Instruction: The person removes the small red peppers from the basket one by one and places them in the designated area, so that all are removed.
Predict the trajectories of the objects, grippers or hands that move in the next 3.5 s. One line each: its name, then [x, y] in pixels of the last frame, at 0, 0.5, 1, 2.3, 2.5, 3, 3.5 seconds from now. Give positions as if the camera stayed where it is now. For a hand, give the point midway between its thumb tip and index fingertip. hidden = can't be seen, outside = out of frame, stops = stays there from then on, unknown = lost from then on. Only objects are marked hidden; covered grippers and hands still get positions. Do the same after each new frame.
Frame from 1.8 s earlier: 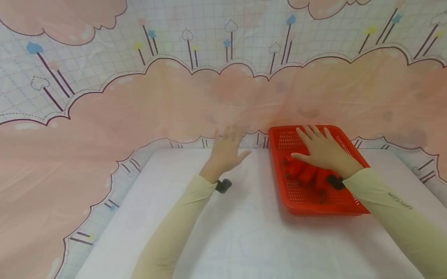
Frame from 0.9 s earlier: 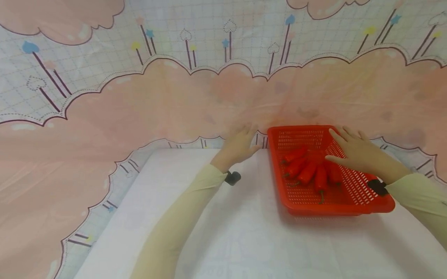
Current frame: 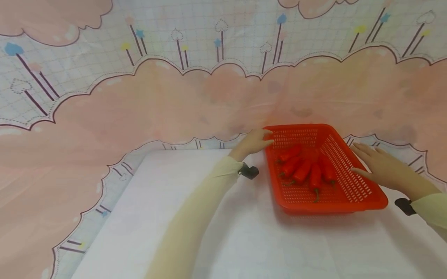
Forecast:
left hand: [269, 137] [282, 142] [293, 150] [308, 166] [310, 167] [311, 169] [312, 172]

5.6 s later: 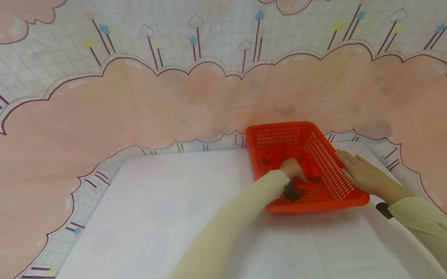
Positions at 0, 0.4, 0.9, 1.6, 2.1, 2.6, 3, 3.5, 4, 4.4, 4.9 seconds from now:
small red pepper: [302, 181] [303, 177] [310, 171] [311, 162] [307, 154] [298, 149] [288, 145] [265, 142] [241, 142] [228, 148] [226, 149]
left hand: [297, 175] [298, 176] [301, 173] [302, 165] [297, 158] [287, 152] [275, 148] [256, 146] [236, 147] [224, 151] [221, 153]

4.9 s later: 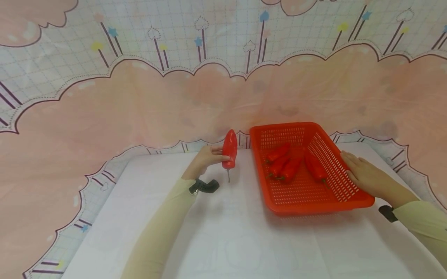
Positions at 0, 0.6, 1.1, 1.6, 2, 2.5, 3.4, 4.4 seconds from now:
small red pepper: [230, 150] [228, 155] [228, 159] stops
left hand: [225, 153] [222, 158] [222, 163] [222, 164] [220, 164] [220, 164] [218, 164] [213, 155]

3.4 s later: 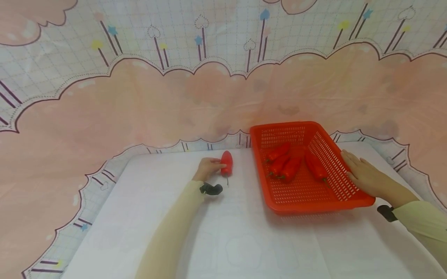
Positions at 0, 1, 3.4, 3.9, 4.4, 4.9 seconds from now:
left hand: [218, 163] [213, 154] [281, 146] [287, 151] [287, 157] [287, 161]

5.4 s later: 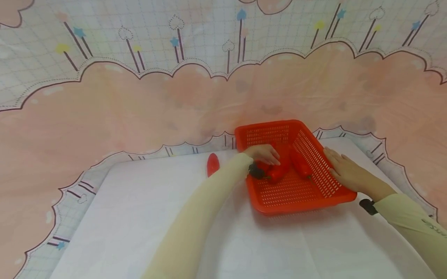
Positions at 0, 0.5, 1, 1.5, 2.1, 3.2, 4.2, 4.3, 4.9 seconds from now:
small red pepper: [279, 170] [281, 175] [283, 177] [284, 178] [285, 177] [284, 179] [286, 179] [287, 177] [293, 166]
left hand: [275, 162] [276, 165] [278, 167] [276, 169] [278, 173] [277, 175] [278, 174] [278, 173] [286, 164]

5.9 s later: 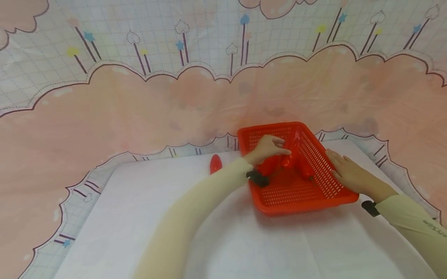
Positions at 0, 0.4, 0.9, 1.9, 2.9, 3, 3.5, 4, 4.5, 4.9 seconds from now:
small red pepper: [291, 150] [285, 144] [276, 138] [234, 138] [200, 149] [199, 150] [196, 159] [196, 165] [198, 169] [198, 171]
left hand: [283, 147] [277, 143] [268, 139] [227, 138] [193, 150] [192, 151] [190, 162] [190, 167] [191, 170] [192, 172]

